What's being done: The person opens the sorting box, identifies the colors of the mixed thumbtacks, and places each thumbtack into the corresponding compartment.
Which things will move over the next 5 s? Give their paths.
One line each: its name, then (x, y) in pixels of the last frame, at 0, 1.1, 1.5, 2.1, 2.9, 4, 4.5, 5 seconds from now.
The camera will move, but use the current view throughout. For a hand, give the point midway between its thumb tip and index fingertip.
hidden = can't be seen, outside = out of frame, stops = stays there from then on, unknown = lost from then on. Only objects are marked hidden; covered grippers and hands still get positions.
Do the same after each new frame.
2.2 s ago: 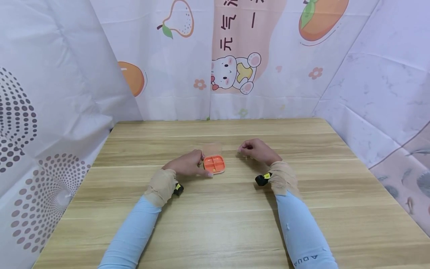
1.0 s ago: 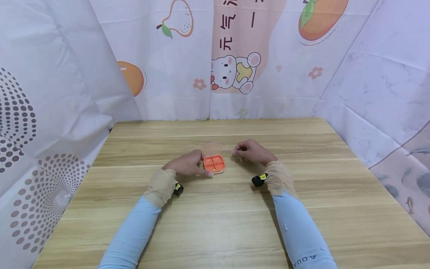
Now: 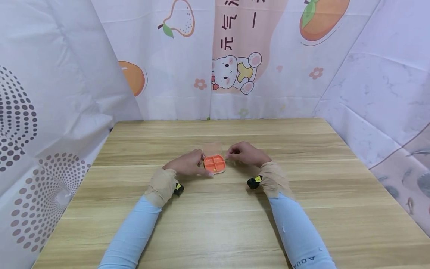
small thumbtack: (226, 158) (220, 162) (218, 164) (218, 166) (217, 168) stops
right hand: (231, 158) (224, 163) (223, 165) (223, 167) (223, 165) (225, 146) stops

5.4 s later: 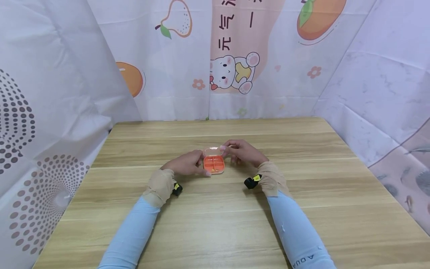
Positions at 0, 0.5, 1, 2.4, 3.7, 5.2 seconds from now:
right hand: (225, 150) (225, 151) (226, 153) (225, 155) (225, 161) (222, 162)

